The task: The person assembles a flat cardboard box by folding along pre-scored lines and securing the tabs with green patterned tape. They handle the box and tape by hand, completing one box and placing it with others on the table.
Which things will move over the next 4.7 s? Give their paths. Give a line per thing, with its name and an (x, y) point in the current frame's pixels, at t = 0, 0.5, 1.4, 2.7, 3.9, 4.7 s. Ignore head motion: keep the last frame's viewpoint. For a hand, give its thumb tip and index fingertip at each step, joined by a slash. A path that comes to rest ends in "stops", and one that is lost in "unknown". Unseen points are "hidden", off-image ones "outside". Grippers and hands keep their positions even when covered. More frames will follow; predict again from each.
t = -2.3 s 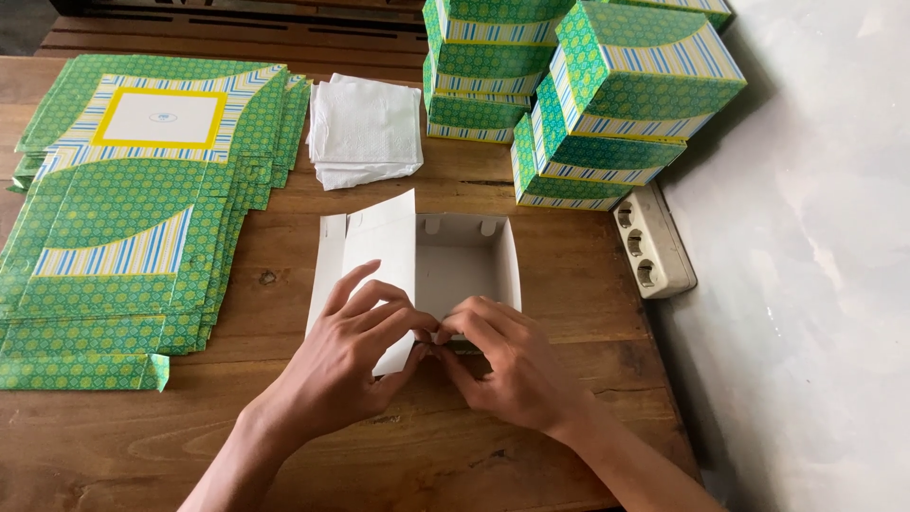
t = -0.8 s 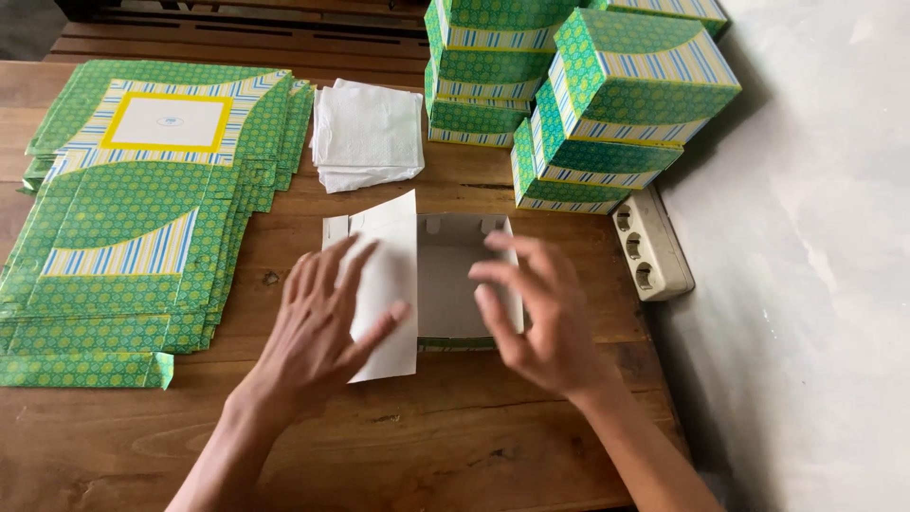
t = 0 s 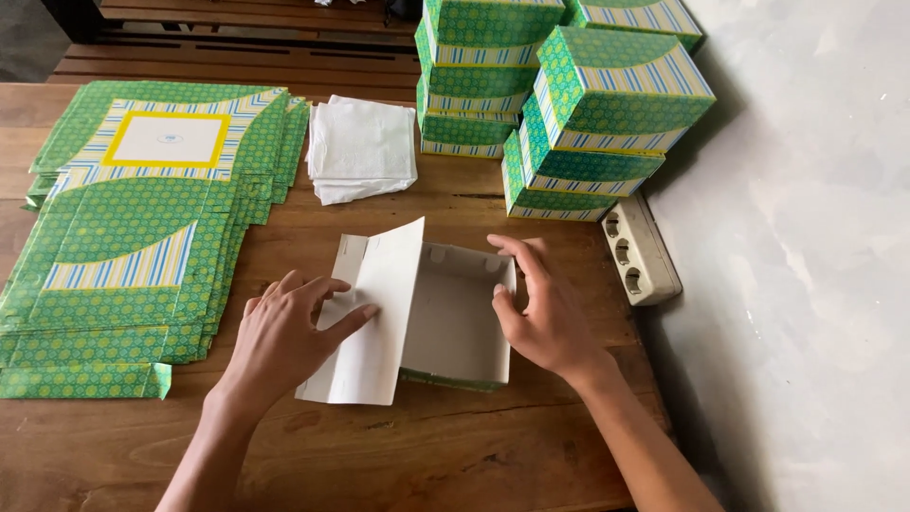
open green patterned cardboard box: (415, 313) (413, 300) (427, 307) (405, 293) (420, 320) (418, 320)
left hand: (368, 311)/(344, 293) (325, 275)/(273, 295) (366, 328)/(357, 270) (486, 290)/(488, 279) (495, 302)/(496, 295) (499, 309)/(497, 302)
right hand: (502, 293)/(490, 240) (509, 306)/(496, 282) (503, 276)/(493, 265) (503, 288)/(502, 288) (531, 294)/(520, 287) (522, 304)/(519, 300)

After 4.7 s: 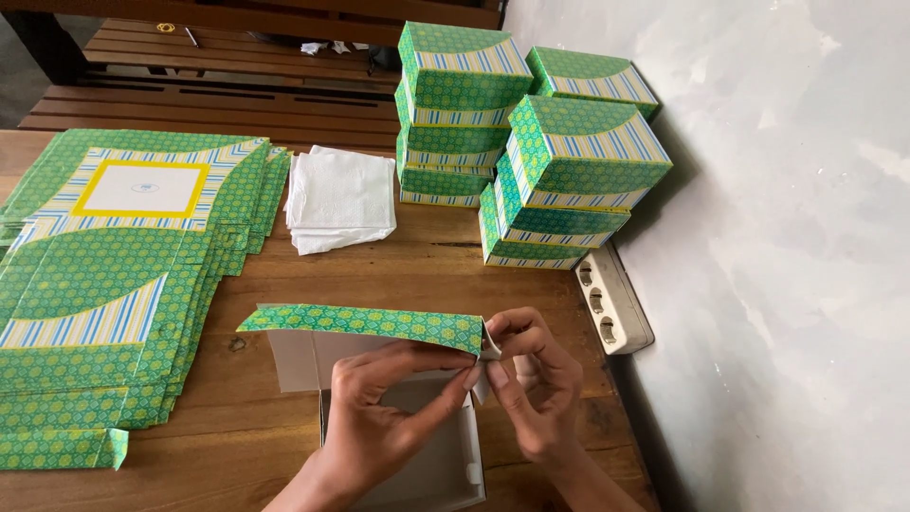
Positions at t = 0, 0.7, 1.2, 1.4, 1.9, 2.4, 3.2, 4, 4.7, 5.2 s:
open green patterned cardboard box: (391, 384) (387, 382) (384, 382) (384, 383) (383, 383) (448, 371) (467, 369) (490, 366) stops
left hand: (472, 374)/(471, 367) (466, 364)/(465, 355) (466, 361)/(465, 348) (467, 362)/(465, 354) (466, 370)/(469, 349) (470, 414)/(466, 419) (405, 343)/(419, 327) (433, 377)/(455, 336) (463, 385)/(453, 384) (461, 380)/(451, 385)
right hand: (496, 366)/(494, 362) (490, 354)/(489, 352) (494, 355)/(483, 350) (487, 357)/(480, 353) (480, 358)/(488, 326) (543, 308)/(542, 299) (544, 356)/(565, 329) (487, 388)/(484, 381) (488, 373)/(491, 371) (481, 374)/(484, 372)

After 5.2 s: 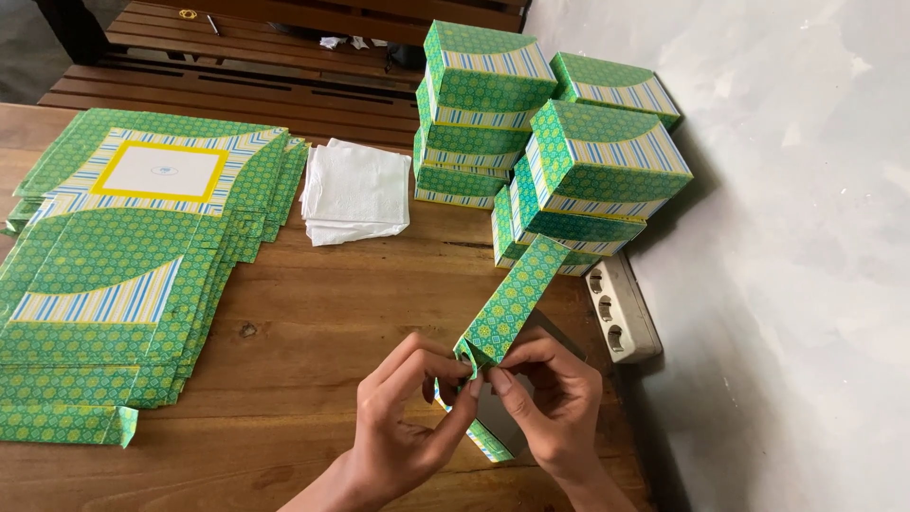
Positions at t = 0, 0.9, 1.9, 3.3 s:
open green patterned cardboard box: (500, 361) (516, 361) (459, 364) (532, 342)
left hand: (476, 378)/(467, 383) (484, 372)/(472, 364) (396, 285)/(388, 262) (501, 462)/(470, 335)
right hand: (494, 374)/(498, 372) (500, 376)/(488, 369) (483, 351)/(472, 321) (554, 335)/(541, 327)

